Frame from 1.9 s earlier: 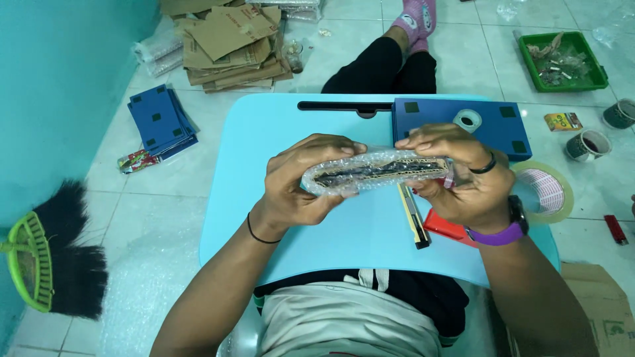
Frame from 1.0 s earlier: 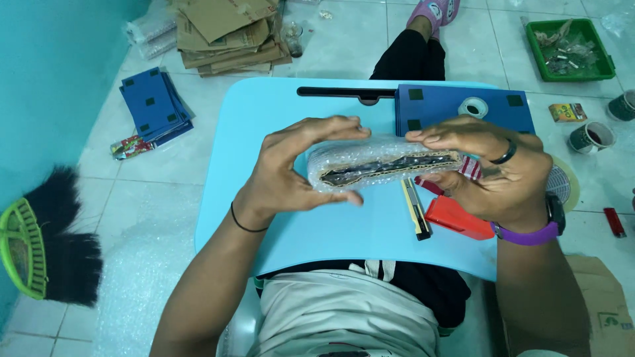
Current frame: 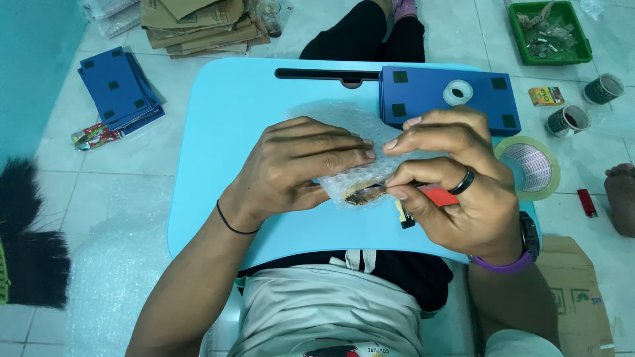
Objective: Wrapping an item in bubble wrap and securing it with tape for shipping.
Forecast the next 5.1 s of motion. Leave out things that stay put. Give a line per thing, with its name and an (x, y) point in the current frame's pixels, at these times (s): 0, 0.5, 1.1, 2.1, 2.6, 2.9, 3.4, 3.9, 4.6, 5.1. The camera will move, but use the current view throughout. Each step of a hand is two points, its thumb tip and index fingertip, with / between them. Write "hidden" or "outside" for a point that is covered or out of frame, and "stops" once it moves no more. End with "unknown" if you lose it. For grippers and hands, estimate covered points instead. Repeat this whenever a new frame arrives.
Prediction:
bubble-wrapped cardboard package: (369, 154) (367, 153) (360, 131) (368, 152) (373, 153) (374, 151) (305, 182) (290, 184) (293, 187) (321, 195)
left hand: (357, 181)/(370, 156) (355, 177)/(372, 159) (341, 172)/(365, 158) (358, 184)/(367, 157) (358, 187)/(367, 156) (360, 183)/(366, 151) (264, 216)/(312, 202) (276, 321)/(283, 238) (270, 227)/(249, 192) (284, 253)/(270, 187)
right hand: (401, 194)/(390, 177) (398, 195)/(394, 183) (378, 207)/(390, 204) (377, 194)/(391, 176) (377, 202)/(384, 172) (371, 198)/(389, 174) (444, 282)/(453, 242) (309, 302)/(295, 243) (324, 262)/(338, 201) (372, 231)/(377, 183)

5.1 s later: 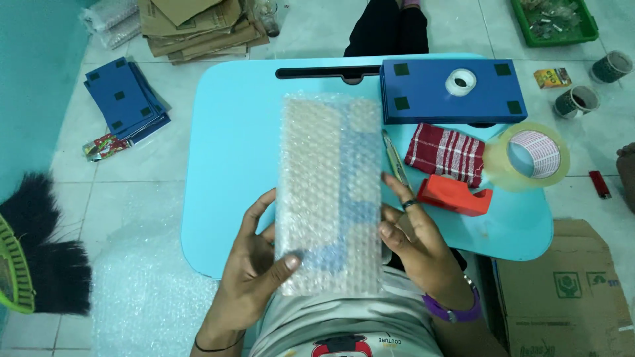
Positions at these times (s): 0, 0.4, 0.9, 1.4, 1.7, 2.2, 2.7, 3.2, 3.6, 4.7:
bubble-wrapped cardboard package: (329, 193) (337, 176) (319, 207) (286, 206) (286, 206) (289, 204) (295, 201) (353, 207) (302, 204) (293, 204)
left hand: (297, 253)/(279, 188) (306, 230)/(302, 166) (301, 216)/(295, 213) (218, 208)/(225, 165) (274, 266)/(266, 206) (280, 312)/(272, 219) (260, 255)/(246, 209) (237, 220)/(191, 154) (217, 223)/(224, 208) (280, 213)/(262, 170)
right hand: (383, 226)/(385, 177) (365, 242)/(363, 195) (439, 208)/(383, 190) (349, 274)/(344, 231) (318, 291)/(306, 251) (343, 281)/(318, 248) (306, 333)/(277, 273) (418, 261)/(433, 229) (395, 188)/(393, 160) (300, 222)/(309, 167)

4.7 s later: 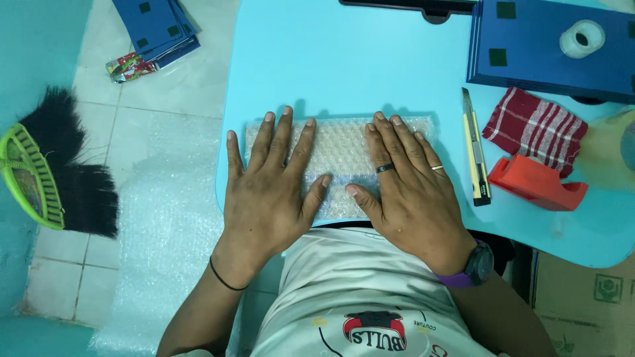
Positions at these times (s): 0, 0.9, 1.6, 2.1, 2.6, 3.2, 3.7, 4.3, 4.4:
bubble-wrapped cardboard package: (340, 167) (340, 167) (371, 196) (373, 186) (373, 167) (389, 160) (351, 153) (363, 189) (373, 191)
left hand: (329, 177)/(313, 122) (234, 144)/(231, 101) (319, 225)/(317, 179) (345, 212)/(352, 154) (389, 318)/(345, 164) (350, 208)/(327, 144) (276, 244)/(306, 165) (361, 220)/(286, 125) (358, 214)/(285, 122)
right hand: (349, 190)/(368, 126) (419, 242)/(424, 224) (414, 262)/(416, 227) (418, 204)/(423, 146) (376, 297)/(403, 192) (454, 236)/(425, 189) (432, 215)/(416, 171) (515, 306)/(419, 202) (462, 254)/(423, 190)

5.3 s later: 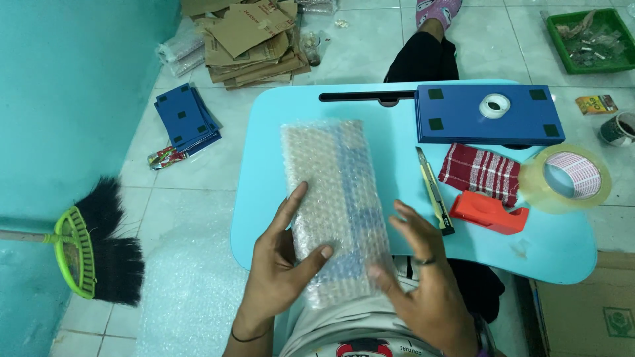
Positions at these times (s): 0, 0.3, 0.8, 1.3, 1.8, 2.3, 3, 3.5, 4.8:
bubble-wrapped cardboard package: (335, 211) (344, 203) (378, 194) (332, 206) (310, 173) (331, 181) (342, 199) (334, 205) (324, 209)
left hand: (331, 245)/(304, 185) (366, 296)/(349, 221) (377, 274)/(372, 214) (319, 224)/(296, 179) (316, 219)/(254, 189) (313, 210)/(241, 165) (297, 243)/(275, 191) (237, 204)/(236, 193) (316, 222)/(287, 181)
right hand: (370, 271)/(392, 215) (372, 312)/(370, 231) (402, 267)/(414, 209) (403, 272)/(386, 218) (395, 247)/(402, 241) (408, 246)/(421, 200) (392, 234)/(403, 207) (408, 162)/(440, 118) (333, 204)/(349, 161)

